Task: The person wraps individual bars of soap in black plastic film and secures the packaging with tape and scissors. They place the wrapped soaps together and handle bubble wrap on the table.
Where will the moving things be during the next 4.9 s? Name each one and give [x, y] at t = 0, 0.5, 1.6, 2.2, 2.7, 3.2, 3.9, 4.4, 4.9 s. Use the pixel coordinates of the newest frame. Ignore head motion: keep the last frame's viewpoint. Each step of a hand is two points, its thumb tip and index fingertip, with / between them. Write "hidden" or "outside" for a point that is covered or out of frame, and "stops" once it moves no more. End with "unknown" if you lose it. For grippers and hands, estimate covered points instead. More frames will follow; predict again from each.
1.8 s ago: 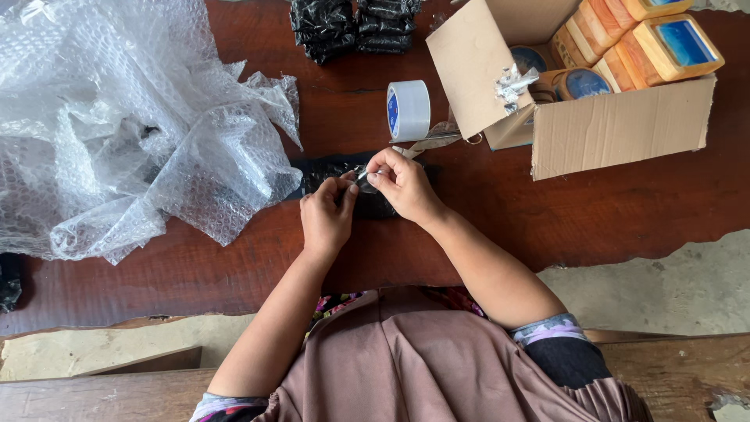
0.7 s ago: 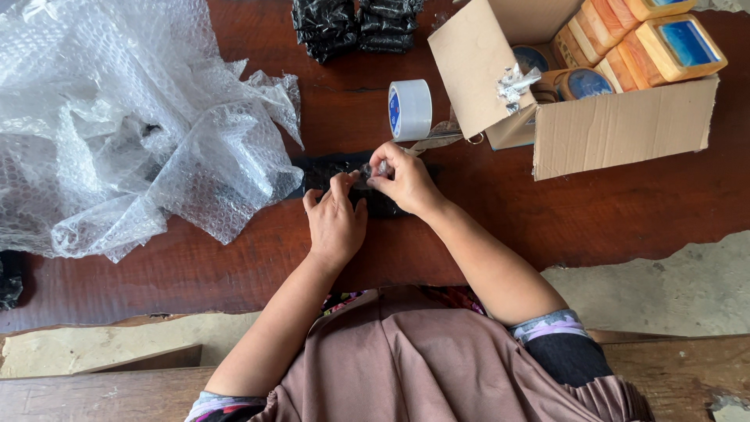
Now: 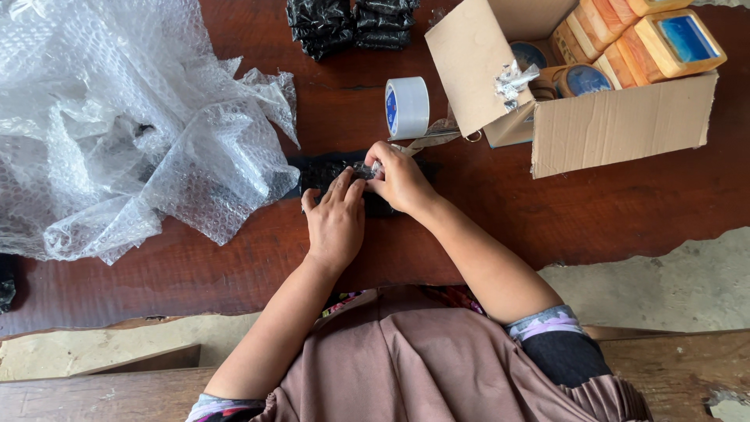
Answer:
black plastic-wrapped package: [363, 189] [363, 188] [366, 188] [367, 190] [373, 190] stops
roll of clear tape: [407, 108] [407, 108] [407, 108] [407, 108] [407, 108] [407, 108] [407, 108] [401, 106] [390, 118]
metal scissors: [450, 132] [450, 132] [450, 132] [450, 132] [450, 132] [450, 132] [450, 132] [436, 136] [426, 135]
left hand: [361, 199]/[359, 182] [361, 200]/[360, 184] [362, 206]/[361, 195] [356, 207]/[359, 169] [363, 189]/[366, 170] [375, 182]/[367, 155] [398, 152]/[390, 136] [399, 127]/[396, 125] [362, 111]/[370, 96]
right hand: [366, 186]/[369, 164] [366, 167]/[366, 164] [378, 164]/[372, 157] [372, 200]/[378, 166] [406, 197]/[422, 187] [409, 198]/[422, 191] [441, 158]/[439, 151] [446, 147]/[438, 139] [427, 141]/[432, 138]

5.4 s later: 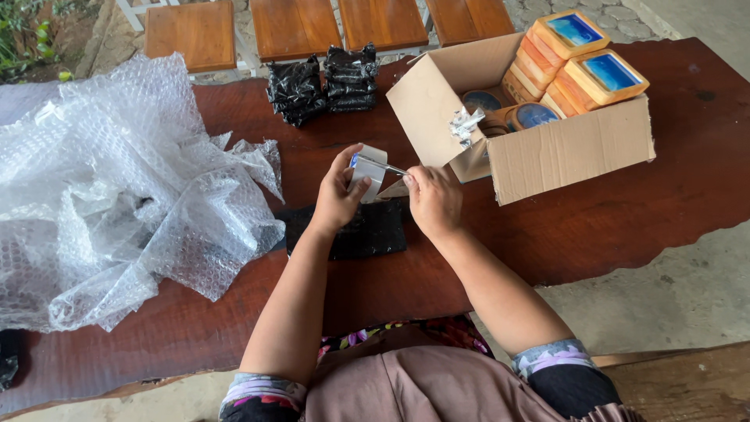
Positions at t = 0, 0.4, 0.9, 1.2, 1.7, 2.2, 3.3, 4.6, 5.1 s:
roll of clear tape: [367, 172] [355, 172] [355, 172] [357, 173] [388, 196] [394, 189] [361, 166] [369, 180] [367, 184]
metal scissors: [404, 173] [408, 166] [412, 185] [408, 190] [440, 197] [444, 201] [424, 201] [437, 180] [413, 158]
left hand: [367, 180]/[359, 147] [357, 176]/[359, 156] [353, 167]/[354, 159] [353, 166]/[354, 164] [386, 179]/[387, 183] [386, 181]/[394, 185] [345, 138]/[355, 108] [352, 160]/[376, 131] [356, 165]/[381, 134]
right hand: [405, 177]/[408, 177] [411, 172]/[413, 172] [421, 187]/[422, 189] [416, 191]/[418, 190] [400, 180]/[395, 158] [399, 179]/[409, 187] [443, 201]/[439, 204] [445, 227]/[464, 200] [444, 202]/[448, 162]

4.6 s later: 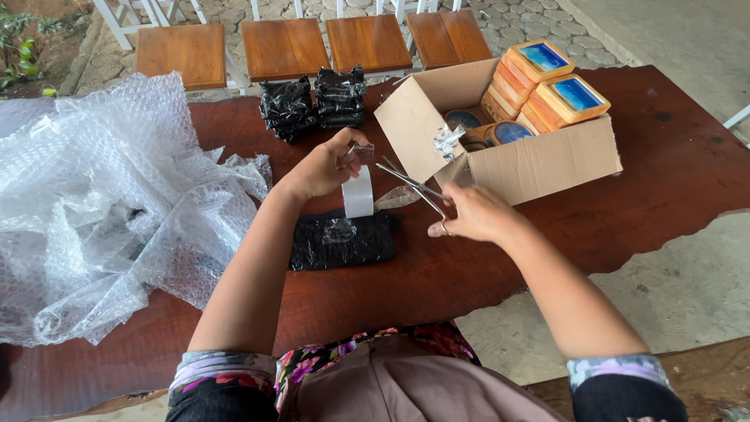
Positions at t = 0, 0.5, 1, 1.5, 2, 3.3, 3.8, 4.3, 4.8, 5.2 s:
roll of clear tape: [357, 191] [346, 194] [350, 192] [353, 193] [355, 186] [364, 197] [372, 156] [368, 153] [354, 174] [355, 157]
metal scissors: [422, 190] [399, 170] [399, 169] [403, 170] [416, 193] [398, 184] [398, 183] [392, 192] [385, 204] [383, 191]
piece of clear tape: [361, 154] [359, 159] [360, 159] [361, 159] [360, 131] [339, 152] [348, 129] [341, 143] [318, 162] [312, 162]
left hand: [341, 172]/[364, 145] [345, 177]/[369, 147] [344, 180]/[371, 147] [344, 180]/[372, 146] [341, 180]/[359, 124] [360, 176]/[345, 147] [359, 164]/[346, 130] [352, 172]/[341, 139] [336, 192]/[307, 152] [330, 187]/[310, 153]
right hand: [430, 234]/[447, 209] [428, 210]/[432, 173] [427, 206]/[431, 171] [429, 197]/[440, 175] [432, 234]/[446, 207] [419, 200]/[425, 186] [414, 209]/[416, 193] [415, 205]/[410, 196] [404, 217]/[403, 203] [398, 206]/[402, 187]

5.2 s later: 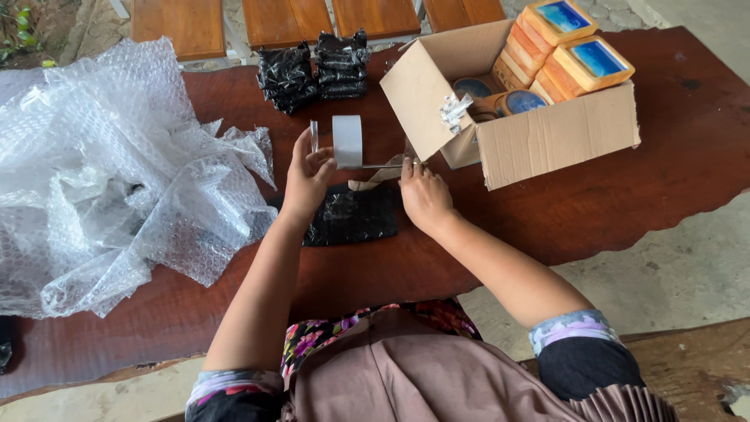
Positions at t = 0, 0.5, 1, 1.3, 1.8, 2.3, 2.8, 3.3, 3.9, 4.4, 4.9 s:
metal scissors: [388, 166] [385, 165] [388, 164] [397, 161] [397, 158] [398, 153] [401, 165] [393, 170] stops
piece of clear tape: [314, 136] [318, 135] [328, 143] [339, 143] [343, 137] [364, 135] [376, 145] [372, 166] [373, 178] [365, 185] [368, 187]
left hand: [333, 162]/[311, 127] [334, 162]/[310, 126] [350, 173]/[323, 134] [361, 180]/[332, 138] [369, 173]/[335, 122] [377, 170]/[356, 119] [377, 176]/[375, 133] [366, 202]/[367, 161] [366, 204]/[374, 169] [361, 188]/[362, 182] [361, 193]/[364, 185]
right hand: [404, 182]/[408, 162] [392, 191]/[404, 164] [411, 182]/[410, 166] [411, 190]/[418, 169] [423, 175]/[417, 160] [414, 163]/[408, 154] [410, 184]/[407, 167] [362, 178]/[372, 172] [370, 180]/[376, 180] [368, 186]/[368, 191] [365, 186]/[370, 190]

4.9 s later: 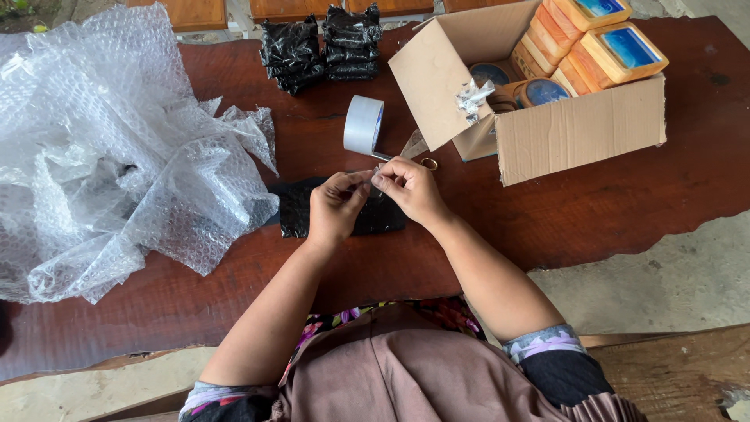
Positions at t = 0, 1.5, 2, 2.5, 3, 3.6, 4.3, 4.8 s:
black plastic-wrapped package: [345, 209] [345, 209] [345, 209] [345, 209] [345, 209] [354, 223] [356, 234] [351, 228]
piece of clear tape: [375, 178] [374, 177] [366, 176] [373, 177] [375, 170] [395, 160] [387, 155] [389, 139]
left hand: [367, 185]/[370, 176] [365, 185]/[370, 171] [367, 186]/[364, 169] [370, 191]/[353, 160] [364, 184]/[326, 146] [353, 208]/[339, 188] [349, 194]/[329, 180] [349, 192]/[336, 178]
right hand: [372, 177]/[376, 181] [382, 171]/[380, 175] [374, 174]/[374, 176] [381, 168]/[381, 173] [380, 170]/[385, 168] [393, 170]/[405, 156] [383, 182]/[393, 156] [368, 192]/[400, 143]

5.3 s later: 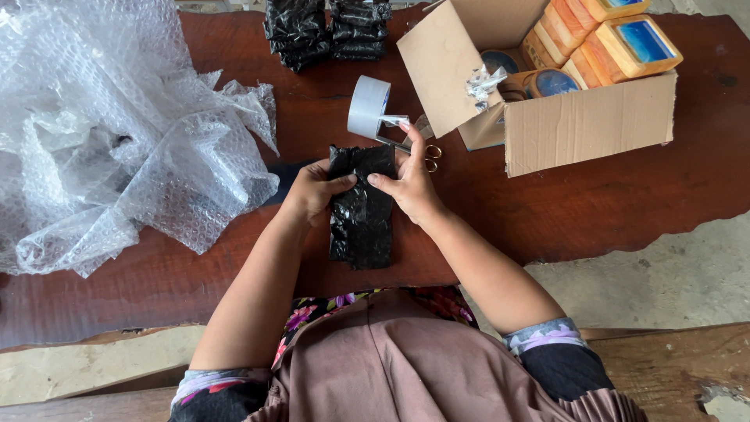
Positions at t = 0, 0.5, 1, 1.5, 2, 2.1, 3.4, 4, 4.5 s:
black plastic-wrapped package: [361, 206] [362, 218] [366, 216] [368, 211] [372, 205] [373, 204] [378, 208] [379, 207] [375, 201]
piece of clear tape: [395, 120] [374, 126] [366, 142] [383, 123] [387, 120] [386, 121] [370, 165] [375, 167] [375, 173]
left hand: [363, 179]/[357, 169] [357, 186]/[359, 169] [352, 172]/[347, 181] [353, 187]/[359, 178] [355, 178]/[358, 176] [355, 179]/[357, 174] [359, 167]/[365, 175] [363, 169]/[369, 171] [360, 176]/[366, 165]
right hand: [369, 176]/[406, 123] [371, 184]/[382, 126] [378, 180]/[376, 137] [397, 157]/[387, 127] [377, 169]/[398, 117] [378, 166]/[394, 123] [374, 168]/[376, 167] [379, 166]/[382, 160] [370, 173]/[375, 171]

